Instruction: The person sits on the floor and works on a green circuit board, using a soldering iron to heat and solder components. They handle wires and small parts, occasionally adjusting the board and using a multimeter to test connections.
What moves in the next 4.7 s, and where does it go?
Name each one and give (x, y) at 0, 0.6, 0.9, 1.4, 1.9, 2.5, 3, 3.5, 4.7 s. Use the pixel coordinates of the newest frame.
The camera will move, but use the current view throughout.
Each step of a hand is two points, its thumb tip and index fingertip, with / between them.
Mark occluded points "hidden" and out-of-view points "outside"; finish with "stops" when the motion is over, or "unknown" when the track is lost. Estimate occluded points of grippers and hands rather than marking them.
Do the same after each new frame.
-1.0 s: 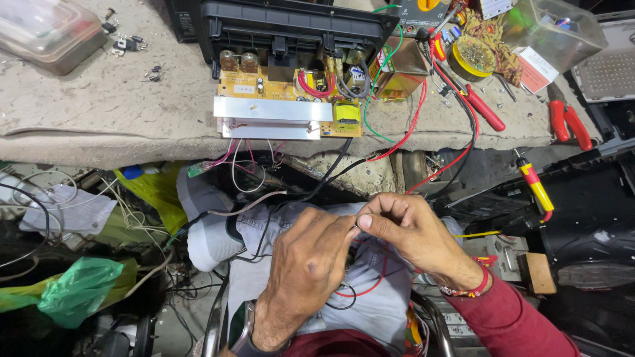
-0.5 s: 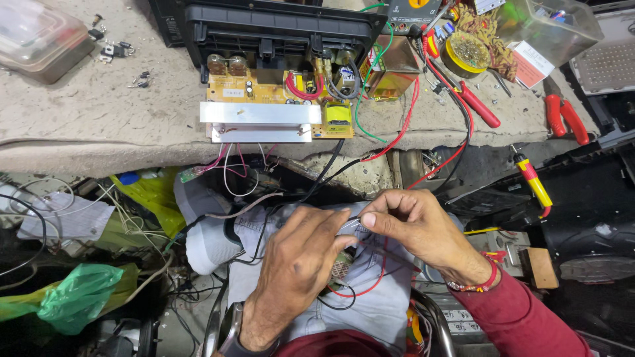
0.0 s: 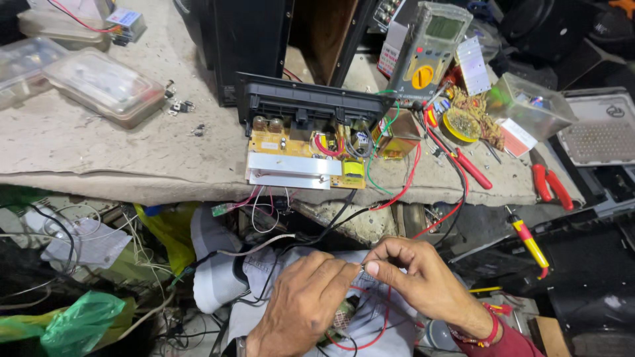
amplifier circuit board with black panel and aluminium heatsink: (310, 134) (310, 134) (309, 131) (310, 128) (313, 120) (311, 116) (315, 113) (315, 111) (310, 108)
small electronic component: (362, 266) (350, 167) (348, 167) hidden hidden hidden hidden (355, 154) hidden
left hand: (342, 288)/(352, 262) (304, 189)/(300, 161) (289, 178)/(300, 151) (290, 174)/(299, 148) (298, 161)/(305, 139) (303, 154)/(305, 132) (299, 153)/(305, 126) (305, 147)/(305, 126) (302, 144)/(300, 126)
right hand: (370, 267)/(372, 269) (360, 172)/(362, 163) (351, 171)/(355, 163) (352, 170)/(352, 161) (353, 161)/(357, 151) (356, 156)/(365, 149) (357, 159)/(369, 155) (360, 160)/(366, 157) (365, 157)/(380, 157)

